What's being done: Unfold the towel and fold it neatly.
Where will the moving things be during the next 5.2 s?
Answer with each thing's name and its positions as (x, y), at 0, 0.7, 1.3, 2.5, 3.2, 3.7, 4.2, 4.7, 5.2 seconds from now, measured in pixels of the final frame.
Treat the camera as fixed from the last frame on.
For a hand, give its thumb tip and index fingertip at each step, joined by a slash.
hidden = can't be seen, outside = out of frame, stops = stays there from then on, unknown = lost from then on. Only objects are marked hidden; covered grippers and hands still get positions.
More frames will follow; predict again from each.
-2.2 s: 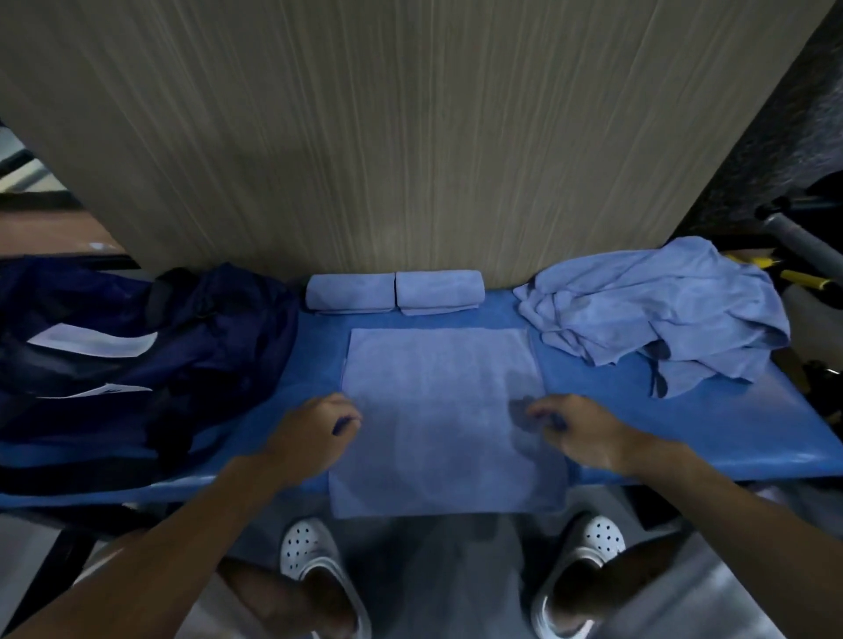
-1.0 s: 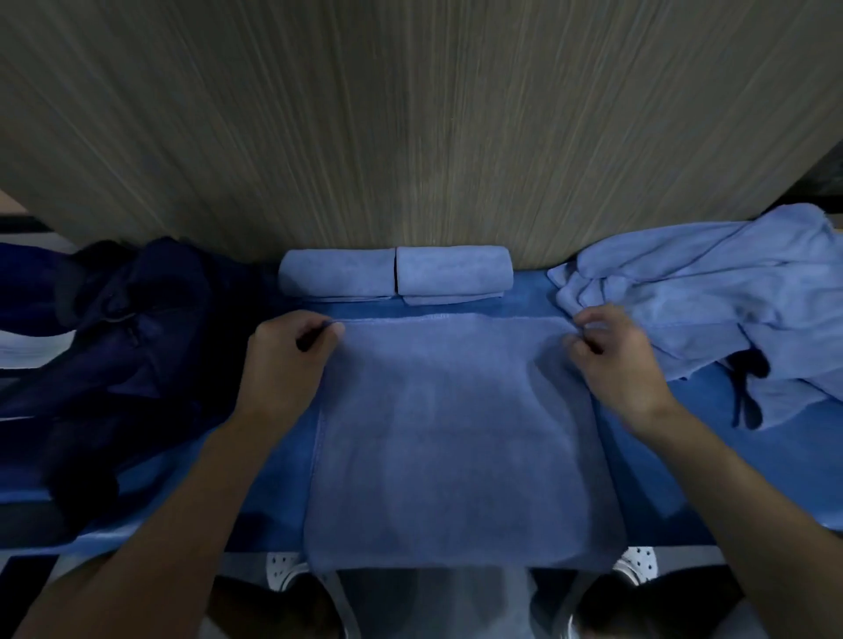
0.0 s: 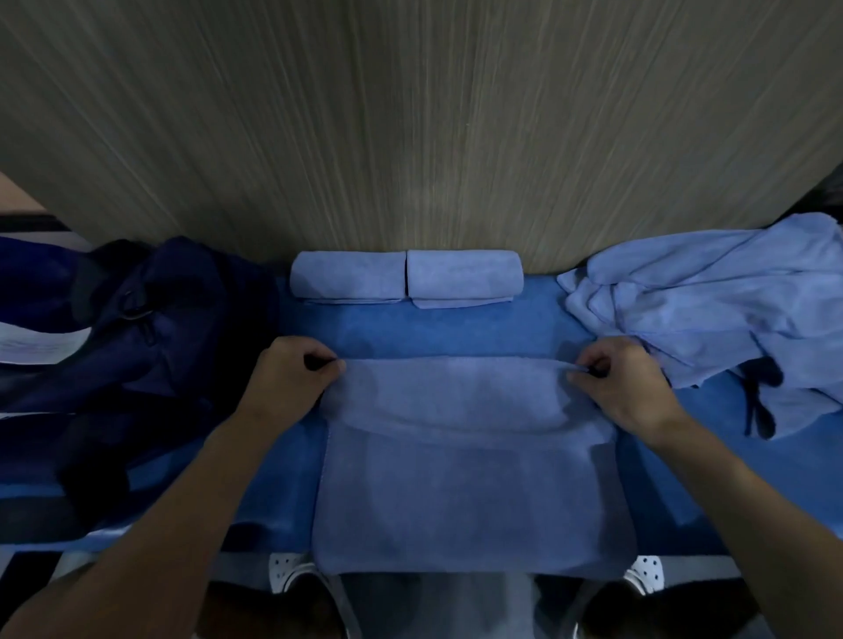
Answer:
light blue towel: (470, 461) (469, 461) (488, 474) (639, 613) hidden hidden (557, 291) (511, 511) (492, 581)
left hand: (339, 365)/(339, 365) (347, 370)/(342, 368) (311, 336)/(305, 335) (51, 172)/outside unknown
right hand: (571, 375)/(578, 383) (570, 369)/(575, 371) (673, 330)/(678, 347) outside outside outside outside (734, 497)/(743, 518) (690, 570)/(702, 598)

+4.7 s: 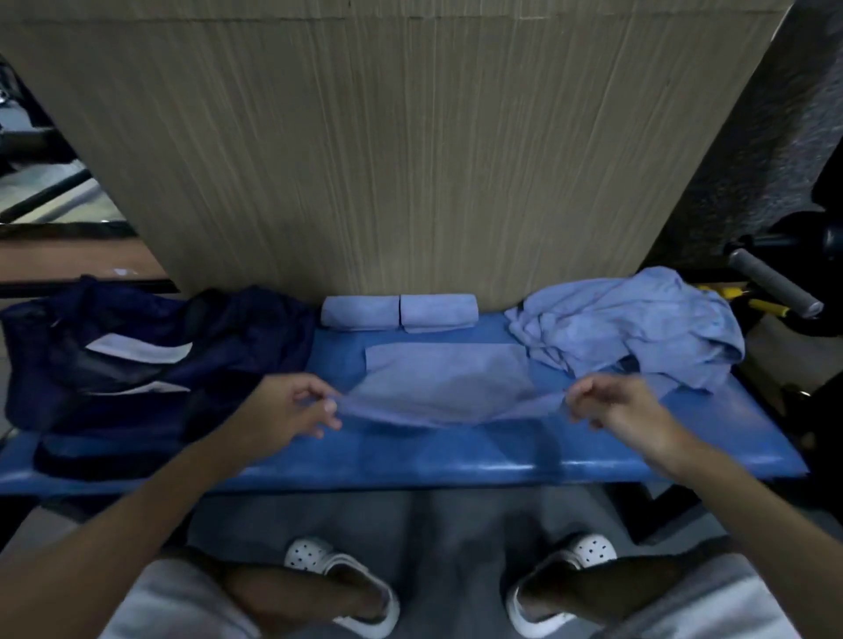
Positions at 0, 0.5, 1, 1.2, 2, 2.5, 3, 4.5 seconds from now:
light blue towel: (448, 387) (446, 444) (441, 415) (441, 408) stops
left hand: (334, 406)/(338, 406) (325, 464)/(322, 471) (347, 383)/(344, 399) (351, 376)/(349, 387) (404, 386)/(411, 370) (399, 413)/(398, 381) (390, 407)/(390, 380) (435, 402)/(429, 368)
right hand: (574, 406)/(570, 408) (564, 459)/(567, 469) (531, 378)/(534, 388) (527, 374)/(528, 381) (482, 379)/(484, 366) (494, 404)/(506, 388) (474, 413)/(486, 398) (444, 379)/(441, 354)

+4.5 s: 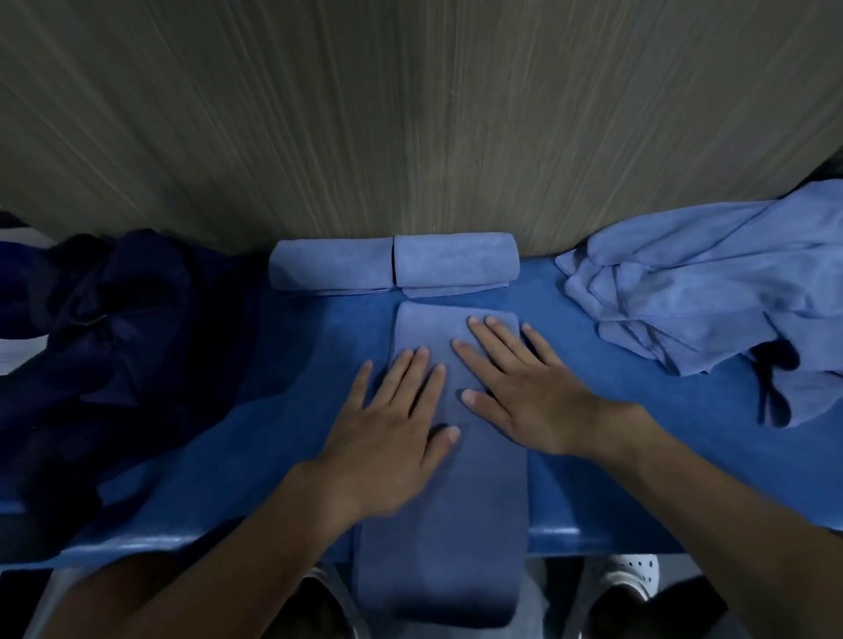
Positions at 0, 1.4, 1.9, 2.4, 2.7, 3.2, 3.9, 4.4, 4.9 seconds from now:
light blue towel: (454, 468) (452, 406) (457, 420) (457, 431) (457, 431) (458, 435) (455, 445) (453, 443) (458, 437)
left hand: (453, 428)/(442, 360) (393, 328)/(395, 316) (407, 343)/(424, 325) (444, 395)/(439, 327) (447, 390)/(443, 332) (411, 372)/(430, 355) (417, 409)/(425, 365) (428, 372)/(420, 372) (421, 381)/(425, 346)
right hand: (469, 388)/(459, 332) (497, 324)/(503, 318) (500, 347)/(506, 328) (523, 361)/(518, 354) (504, 369)/(512, 358) (503, 386)/(513, 379) (494, 406)/(484, 352) (507, 371)/(506, 367) (502, 391)/(512, 361)

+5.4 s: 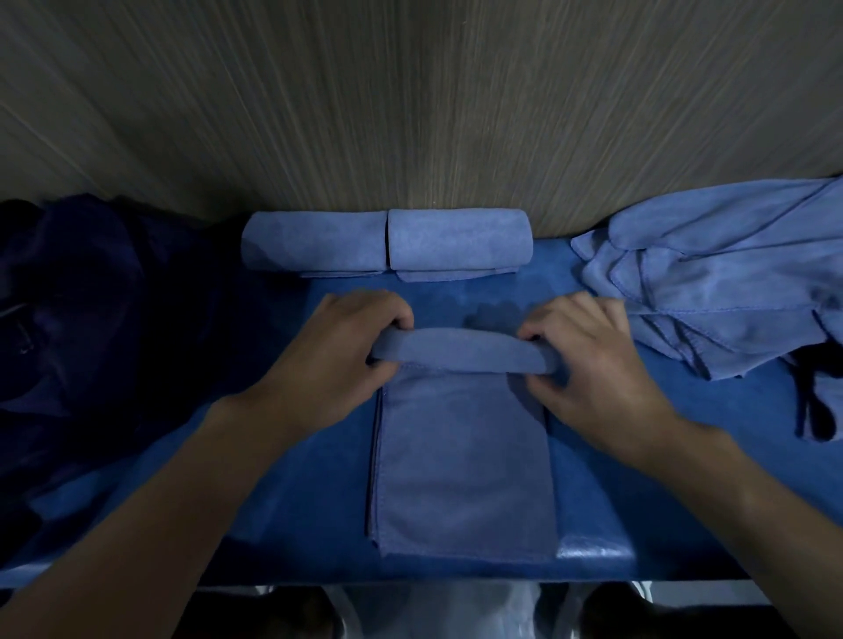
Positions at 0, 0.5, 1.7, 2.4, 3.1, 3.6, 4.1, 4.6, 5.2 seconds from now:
light blue towel: (464, 435) (464, 443) (477, 398) (485, 424) (334, 308) (312, 295) (319, 292) (302, 295) (302, 295)
left hand: (393, 359)/(406, 342) (421, 407)/(402, 398) (445, 422)/(430, 379) (447, 435)/(470, 395) (333, 378)/(324, 313) (324, 380)/(320, 303) (331, 385)/(329, 307) (338, 356)/(340, 291) (794, 264)/(763, 238)
right hand: (528, 367)/(521, 342) (530, 436)/(525, 396) (523, 421)/(532, 376) (522, 473)/(515, 383) (356, 325)/(393, 278) (339, 304)/(361, 288) (358, 310)/(371, 309) (392, 311)/(406, 307) outside

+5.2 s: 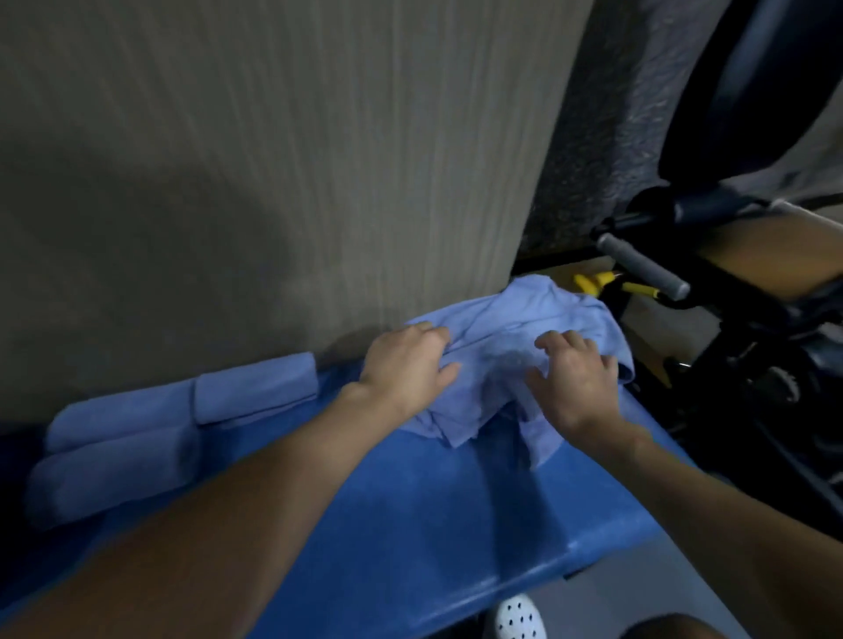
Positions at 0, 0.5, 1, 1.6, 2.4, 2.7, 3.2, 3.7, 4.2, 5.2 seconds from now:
light blue towel with Yoga Fitness logo: (501, 345) (500, 340) (450, 404) (408, 438) (376, 533) (355, 534) (266, 466) (298, 517) (321, 519) (214, 480)
left hand: (457, 361)/(444, 346) (486, 357)/(474, 364) (305, 473)/(286, 485) (273, 543)/(252, 565) (209, 555)/(180, 588) (144, 482)/(156, 507) outside (103, 524)/(105, 491) (182, 556)/(164, 603) outside
right hand: (536, 366)/(539, 343) (549, 368)/(551, 368) (363, 521)/(355, 508) (360, 488)/(363, 459) (308, 542)/(322, 549) (314, 466)/(325, 481) (350, 332)/(374, 351) (397, 426)/(399, 447) (433, 465)/(429, 482) (414, 297)/(431, 331)

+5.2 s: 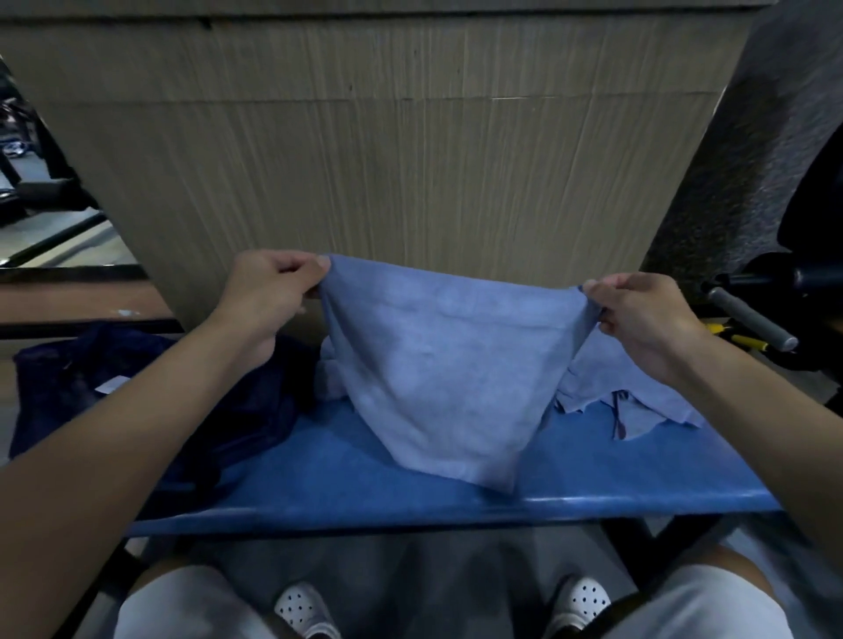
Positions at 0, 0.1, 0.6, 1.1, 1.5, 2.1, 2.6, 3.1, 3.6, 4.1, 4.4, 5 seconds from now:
light blue towel with Yoga Fitness logo: (450, 366) (448, 380) (438, 375) (445, 385) (441, 367) (447, 366) (443, 410) (440, 467) (440, 467) (439, 458) stops
left hand: (326, 260)/(335, 266) (325, 271)/(333, 274) (318, 290)/(325, 275) (315, 301)/(321, 275) (311, 286)/(321, 278) (321, 273)/(326, 276) (330, 407)/(332, 410) (343, 473)/(347, 478) (363, 454)/(364, 453) (367, 418)/(357, 416) (367, 416)/(365, 417) (366, 423)/(355, 435)
right hand: (584, 281)/(592, 295) (568, 296)/(571, 293) (579, 297)/(581, 294) (568, 301)/(564, 271) (574, 289)/(575, 295) (588, 279)/(583, 285) (573, 400)/(567, 406) (549, 468)/(537, 483) (513, 454)/(503, 452) (508, 416)/(523, 426) (510, 414)/(511, 419) (511, 418)/(515, 425)

